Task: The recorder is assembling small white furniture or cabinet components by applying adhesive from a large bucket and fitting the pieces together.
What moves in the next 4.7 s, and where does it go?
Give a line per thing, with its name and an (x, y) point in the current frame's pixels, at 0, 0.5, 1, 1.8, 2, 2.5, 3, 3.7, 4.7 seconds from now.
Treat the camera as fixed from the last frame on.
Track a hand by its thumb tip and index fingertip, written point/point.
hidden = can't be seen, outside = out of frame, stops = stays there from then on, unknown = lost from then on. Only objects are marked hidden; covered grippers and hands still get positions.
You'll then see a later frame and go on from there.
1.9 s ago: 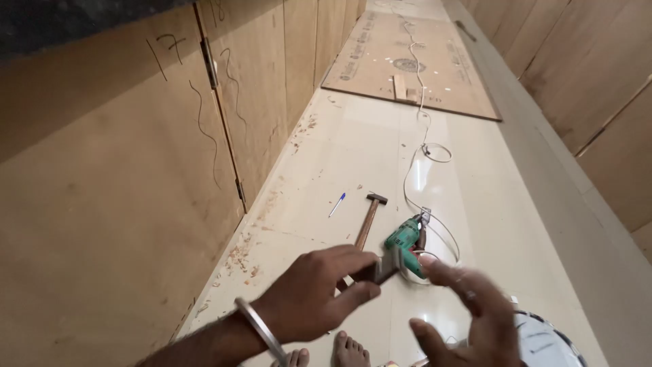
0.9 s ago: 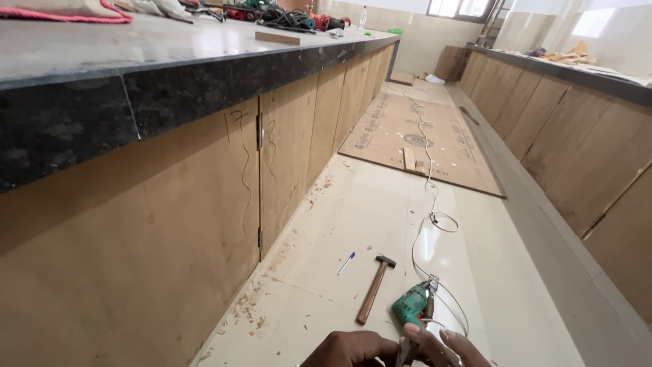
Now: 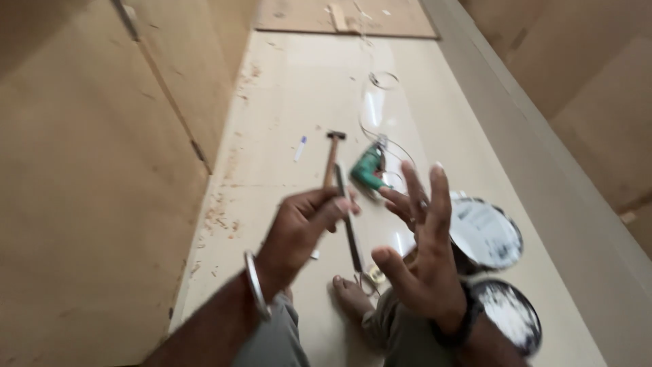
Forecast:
white notched laminate strip with grey back: (347, 219) (350, 217) (392, 255) (378, 265) (377, 270) (376, 273) (365, 275) (374, 283) (396, 293)
stack of white notched laminate strips: (347, 219) (353, 217) (392, 255) (378, 265) (377, 270) (379, 273) (395, 295) (420, 309) (415, 304)
left hand: (346, 203)/(357, 201) (352, 212)/(360, 207) (389, 248)/(393, 248) (376, 269)/(380, 267) (377, 269)/(381, 268) (377, 270)/(381, 270) (365, 272)/(367, 269) (376, 281)/(376, 280) (397, 287)/(394, 283)
right hand: (376, 250)/(437, 171) (479, 248)/(478, 231) (405, 278)/(406, 249) (390, 290)/(393, 266) (391, 290)/(393, 271) (391, 293)/(390, 274) (405, 316)/(410, 292) (432, 320)/(442, 305) (418, 320)/(427, 295)

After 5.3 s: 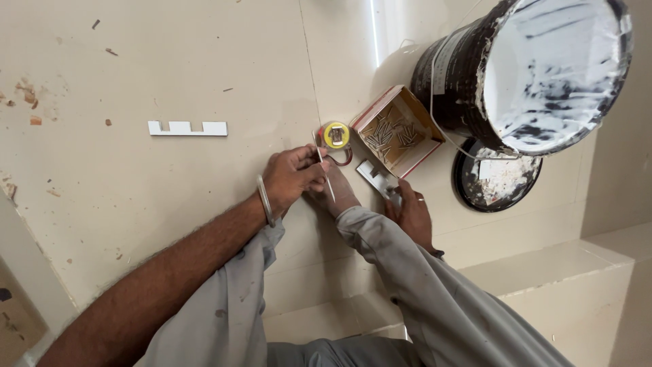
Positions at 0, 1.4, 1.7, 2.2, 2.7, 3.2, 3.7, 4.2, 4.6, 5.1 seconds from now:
white notched laminate strip with grey back: (324, 167) (319, 167) (320, 168) (318, 168) (319, 167) (319, 167) (336, 176) (384, 204) (402, 205) (406, 199)
stack of white notched laminate strips: (380, 182) (383, 186) (383, 185) (394, 200) (392, 194) (392, 198) (397, 199) (409, 207) (414, 213) (420, 214)
left hand: (327, 165)/(328, 155) (322, 165)/(324, 157) (322, 166)/(324, 157) (321, 165)/(323, 157) (321, 166)/(322, 156) (321, 166)/(323, 155) (338, 178)/(339, 163) (398, 203)/(398, 194) (399, 216)/(396, 205) (402, 211)/(400, 209)
right hand: (387, 205)/(403, 181) (309, 186)/(305, 171) (308, 185)/(305, 173) (308, 184)/(307, 169) (310, 182)/(311, 159) (307, 186)/(312, 150) (317, 183)/(315, 165) (401, 219)/(423, 195) (398, 216)/(423, 195) (405, 222)/(437, 203)

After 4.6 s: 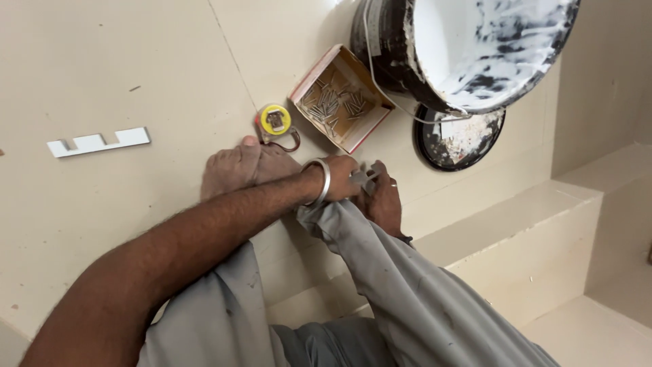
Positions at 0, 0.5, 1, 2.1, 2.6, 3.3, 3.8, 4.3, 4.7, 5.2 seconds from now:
white notched laminate strip with grey back: (360, 177) (362, 171) (361, 172) (359, 159) (321, 163) (290, 161) (253, 176) (257, 174) (257, 173) (254, 184)
stack of white notched laminate strips: (369, 186) (374, 187) (376, 196) (371, 187) (359, 177) (365, 184) stops
left hand: (357, 189)/(354, 178) (359, 185)/(358, 181) (357, 185)/(355, 181) (353, 175)/(357, 170) (332, 151)/(338, 142) (291, 163)/(304, 148) (242, 169)/(270, 154) (247, 169)/(271, 155) (245, 166)/(271, 153) (234, 175)/(267, 139)
right hand: (357, 190)/(380, 163) (365, 195)/(395, 169) (387, 212)/(416, 201) (375, 204)/(394, 182) (358, 188)/(375, 163) (485, 145)/(515, 134) (460, 31)/(446, 8) (446, 30)/(429, 11) (461, 57)/(444, 63) (325, 158)/(305, 122)

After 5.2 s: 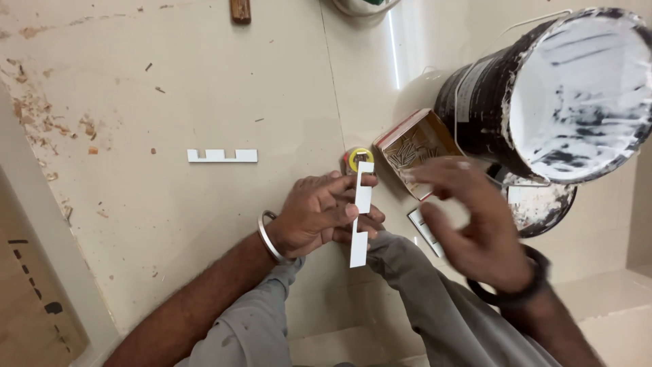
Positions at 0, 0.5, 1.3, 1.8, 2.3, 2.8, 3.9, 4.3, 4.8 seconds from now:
white notched laminate strip with grey back: (362, 213) (365, 216) (350, 191) (339, 183) (338, 186) (341, 181) (354, 200) (342, 174) (339, 174)
stack of white notched laminate strips: (425, 231) (425, 231) (425, 231) (425, 231) (426, 230) (402, 219) stops
white notched laminate strip: hidden hidden hidden hidden hidden (432, 224) (346, 177) (343, 172) (340, 172)
left hand: (354, 203)/(374, 180) (355, 207)/(380, 201) (336, 184)/(361, 178) (325, 177)/(346, 164) (326, 180)/(342, 170) (333, 184)/(345, 167) (344, 195)/(359, 180) (333, 178)/(342, 158) (332, 176)/(340, 158)
right hand: (432, 203)/(425, 173) (397, 208)/(382, 173) (391, 246)/(362, 220) (447, 242)/(437, 230) (325, 209)/(324, 202) (403, 219)/(415, 206) (358, 212)/(377, 155) (371, 221)/(385, 170) (371, 218)/(380, 168)

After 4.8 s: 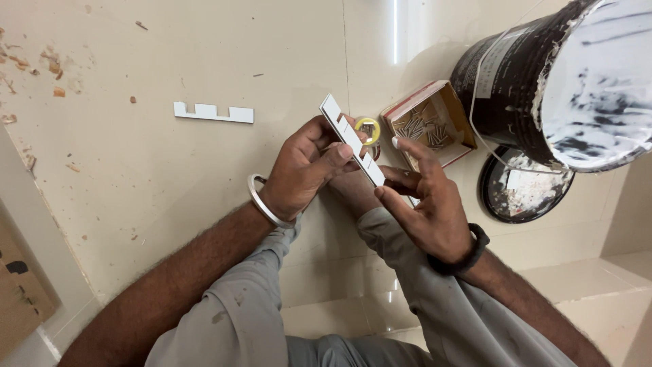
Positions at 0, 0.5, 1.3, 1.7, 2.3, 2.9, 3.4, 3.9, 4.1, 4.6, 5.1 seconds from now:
white notched laminate strip with grey back: (351, 143) (354, 145) (354, 143) (354, 145) (355, 144) (357, 145) (358, 144) (362, 144) (373, 149) (363, 158) (360, 165)
white notched laminate strip: (352, 141) (355, 144) (355, 142) (355, 142) (356, 143) (358, 144) (359, 143) (362, 144) (373, 149) (363, 158) (360, 165)
left hand: (345, 144)/(353, 125) (347, 149)/(356, 128) (346, 150)/(356, 126) (351, 156)/(363, 130) (348, 151)/(359, 137) (344, 148)/(359, 126) (345, 148)/(360, 127) (358, 148)/(361, 132) (363, 149)/(368, 137) (353, 137)/(364, 138) (359, 140)/(378, 143)
right hand: (382, 194)/(397, 139) (382, 192)/(405, 135) (387, 189)/(413, 137) (384, 189)/(409, 136) (378, 193)/(397, 138) (388, 185)/(414, 134) (388, 185)/(412, 136) (376, 194)/(379, 149) (382, 190)/(370, 155) (376, 196)/(359, 166) (370, 201)/(358, 159)

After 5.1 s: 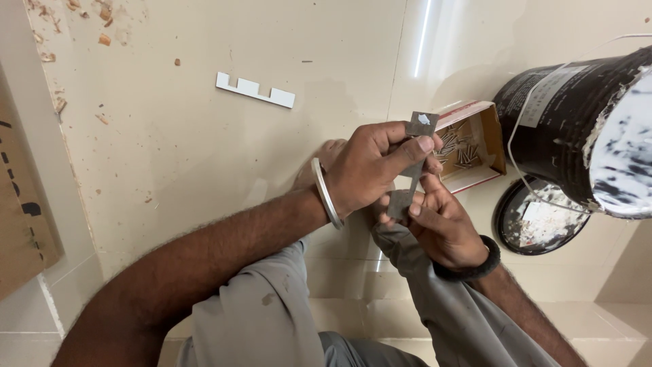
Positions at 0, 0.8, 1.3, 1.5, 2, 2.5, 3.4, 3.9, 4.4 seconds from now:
white notched laminate strip with grey back: (412, 167) (416, 184) (413, 190) (409, 189) (409, 190) (408, 193) (407, 192) (424, 226) (354, 219)
white notched laminate strip: (412, 167) (416, 184) (413, 190) (409, 189) (409, 190) (408, 193) (407, 192) (424, 226) (354, 219)
left hand: (425, 141)/(436, 148) (393, 198)/(388, 192) (390, 203)/(381, 199) (392, 201)/(379, 203) (398, 202)/(382, 198) (389, 202)/(370, 205) (409, 194)/(387, 200) (419, 233)/(402, 247) (411, 181)/(403, 197)
right hand: (415, 204)/(403, 161) (428, 190)/(469, 145) (421, 195)/(441, 153) (419, 195)/(433, 153) (416, 196)/(430, 149) (414, 199)/(422, 155) (427, 190)/(462, 133) (434, 219)/(441, 159) (392, 181)/(398, 168)

